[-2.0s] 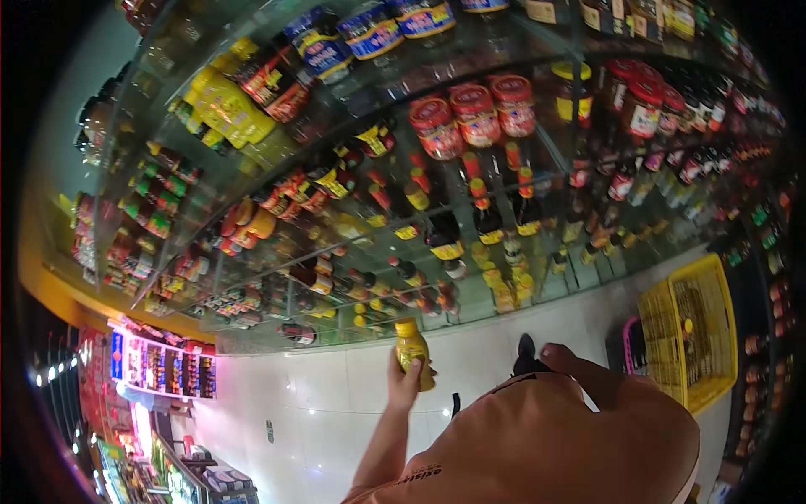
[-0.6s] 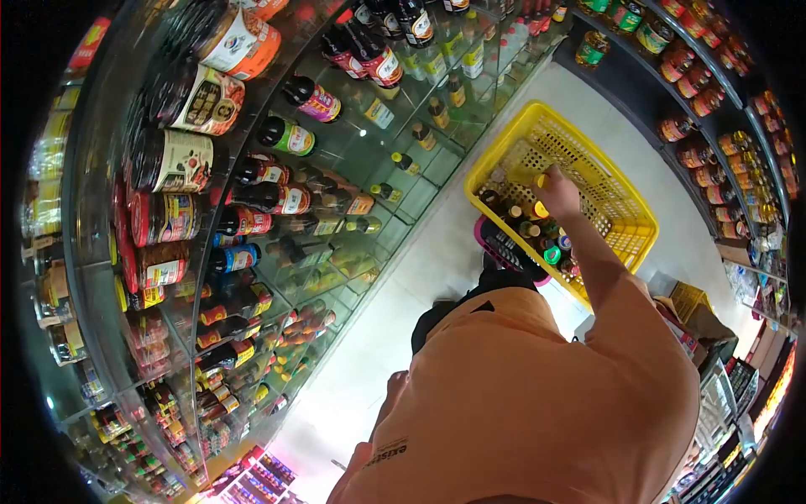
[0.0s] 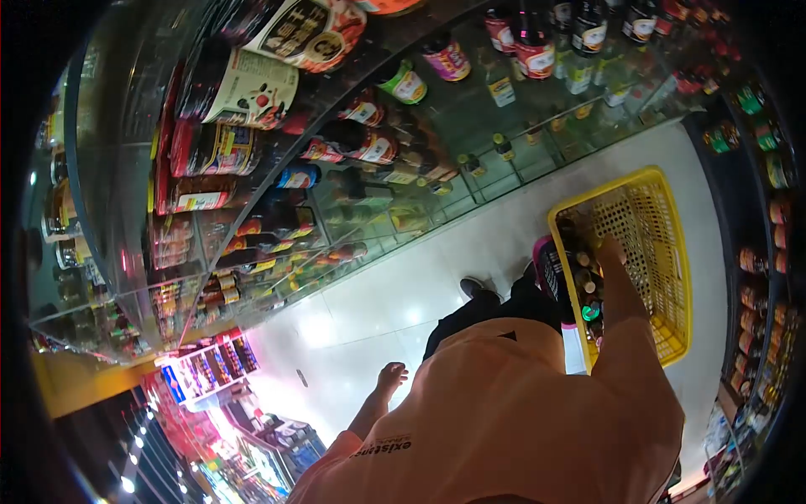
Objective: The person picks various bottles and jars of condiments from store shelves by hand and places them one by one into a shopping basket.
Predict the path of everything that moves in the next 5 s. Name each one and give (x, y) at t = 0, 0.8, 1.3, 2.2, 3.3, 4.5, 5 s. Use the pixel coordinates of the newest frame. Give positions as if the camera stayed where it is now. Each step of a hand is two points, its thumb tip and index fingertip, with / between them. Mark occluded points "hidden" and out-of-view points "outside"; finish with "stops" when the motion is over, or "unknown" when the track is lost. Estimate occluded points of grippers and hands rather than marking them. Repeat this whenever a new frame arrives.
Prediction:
dark vinegar bottle with red cap and white-orange label: (361, 141) (361, 141) (358, 164) (548, 260) (598, 225) (590, 232) (590, 232)
left hand: (402, 364)/(404, 364) (363, 223)/(344, 214) (389, 179)/(363, 162) (480, 295)/(498, 242) (403, 361)/(406, 362) (420, 398)/(419, 395) (436, 400)/(438, 398)
right hand: (598, 249)/(607, 244) (615, 285)/(619, 278) (576, 302)/(580, 299) (595, 281)/(615, 248) (600, 228)/(611, 223) (591, 364)/(597, 361) (575, 437)/(579, 433)

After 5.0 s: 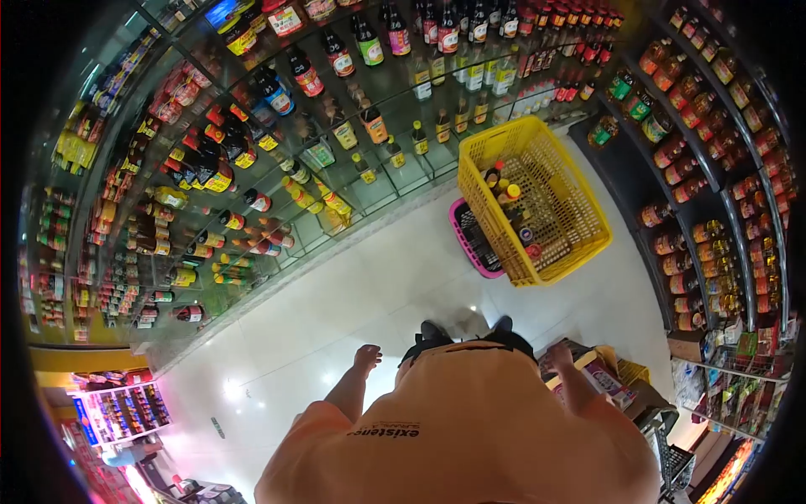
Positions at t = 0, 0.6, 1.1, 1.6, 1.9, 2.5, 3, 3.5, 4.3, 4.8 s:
yellow shopping basket: (534, 199) (534, 199) (534, 203) (508, 200) (518, 197) (530, 198) (525, 193) stops
clear vinegar bottle with yellow-white label: hidden hidden hidden hidden hidden hidden hidden hidden (574, 66) (622, 71)
left hand: (378, 346)/(380, 348) (515, 310)/(511, 308) (593, 267)/(587, 260) (579, 241)/(576, 234) (596, 201)/(583, 205) (614, 209)/(599, 208) (569, 119)/(559, 119) (519, 61)/(504, 52) (566, 55)/(565, 59) (613, 54)/(610, 59)
right hand: (545, 351)/(547, 350) (612, 380)/(608, 382) (619, 375)/(617, 377) (665, 329)/(662, 330) (669, 302)/(668, 305) (691, 209)/(690, 213) (658, 190)/(658, 191) (643, 137)/(641, 138) (621, 100)/(617, 100) (634, 66)/(623, 65)

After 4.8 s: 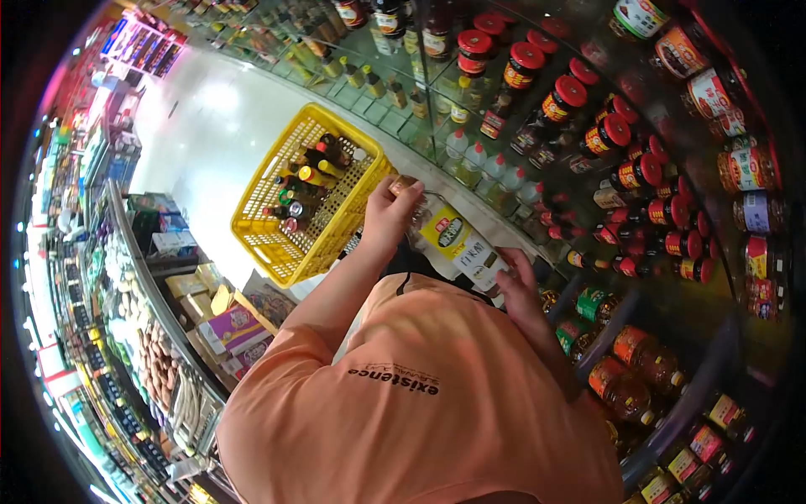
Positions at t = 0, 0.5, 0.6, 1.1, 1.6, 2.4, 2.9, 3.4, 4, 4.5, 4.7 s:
clear vinegar bottle with yellow-white label: (453, 239) (386, 227) (333, 222) (279, 229) (296, 239) (293, 237) (298, 233) stops
dark vinegar bottle with red label and gold cap: hidden hidden hidden hidden hidden hidden hidden hidden (488, 197) (367, 165) (331, 159)
left hand: (412, 183)/(409, 186) (303, 197)/(301, 201) (262, 194)/(261, 198) (258, 217)/(250, 226) (282, 223)/(276, 234) (287, 222)/(275, 234) (316, 241)/(307, 241) (354, 303)/(345, 298) (378, 238)/(369, 224) (316, 186)/(333, 178) (288, 186)/(304, 176)
right hand: (497, 273)/(496, 250) (419, 226)/(415, 211) (397, 219)/(398, 202) (435, 239)/(443, 235) (455, 268)/(456, 267) (458, 252)/(463, 251) (545, 182)/(560, 172) (552, 148)/(573, 134) (508, 193)/(519, 183) (412, 122)/(424, 112) (367, 109)/(380, 99)

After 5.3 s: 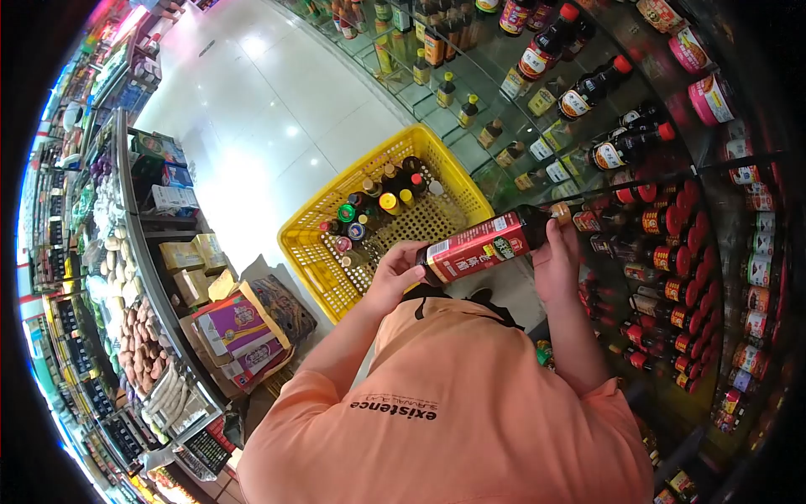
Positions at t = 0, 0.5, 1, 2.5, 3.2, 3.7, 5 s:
dark vinegar bottle with red label and gold cap: (485, 246) (485, 236) (468, 246) (367, 246) (384, 252) hidden hidden
left hand: (420, 268)/(426, 245) (418, 257)/(427, 240) (432, 292)/(423, 263) (372, 250)/(360, 247) (380, 255)/(367, 245) (452, 304)/(451, 299) (468, 265)/(458, 260)
right hand: (552, 221)/(553, 211) (553, 202)/(552, 200) (482, 228)/(503, 195) (527, 344)/(530, 341) (534, 359)/(536, 354) (557, 372)/(558, 368) (574, 279)/(575, 278)

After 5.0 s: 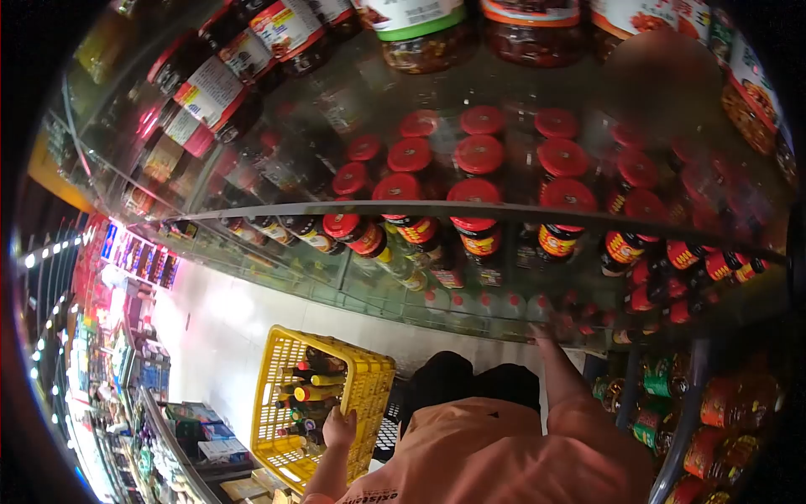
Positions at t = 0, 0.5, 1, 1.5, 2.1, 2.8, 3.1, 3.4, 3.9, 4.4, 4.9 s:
translucent white bottle with red cap: (539, 310) (546, 356) (551, 435) (498, 473) (276, 471) (246, 420) (284, 415) (310, 417) (316, 421) hidden hidden
left hand: (354, 414)/(343, 415) (351, 418)/(336, 411) (407, 459)/(395, 444) (482, 502)/(441, 443) (300, 476)/(274, 449) (259, 427)/(255, 420) (287, 420)/(285, 412) (306, 421)/(308, 411) (308, 423)/(310, 414) (327, 409)/(327, 402) (280, 283)/(263, 265)
right hand: (531, 322)/(537, 317) (544, 337)/(548, 328) (562, 423)/(565, 414) (580, 421)/(570, 410) (314, 454)/(320, 445) (317, 436)/(321, 423) (431, 450)/(442, 441) (487, 468)/(493, 466) (497, 477)/(504, 475) (548, 473)/(550, 472) (580, 427)/(582, 423)

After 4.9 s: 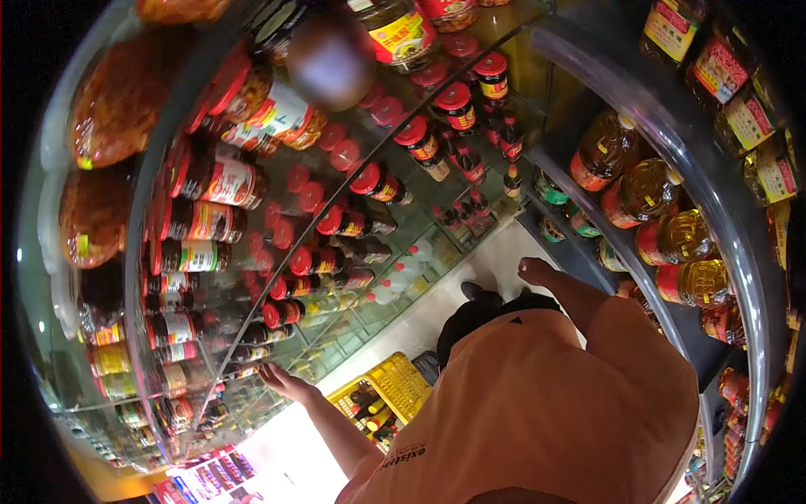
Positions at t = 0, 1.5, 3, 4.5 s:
small dark bottle with red cap: hidden (537, 262) (329, 427) (382, 418)
left hand: (273, 366)/(263, 368) (283, 349)/(271, 354) (325, 435)/(313, 425) (383, 423)/(376, 423)
right hand: (521, 276)/(523, 272) (531, 265)/(538, 261) (340, 425)/(328, 413) (473, 298)/(479, 292)

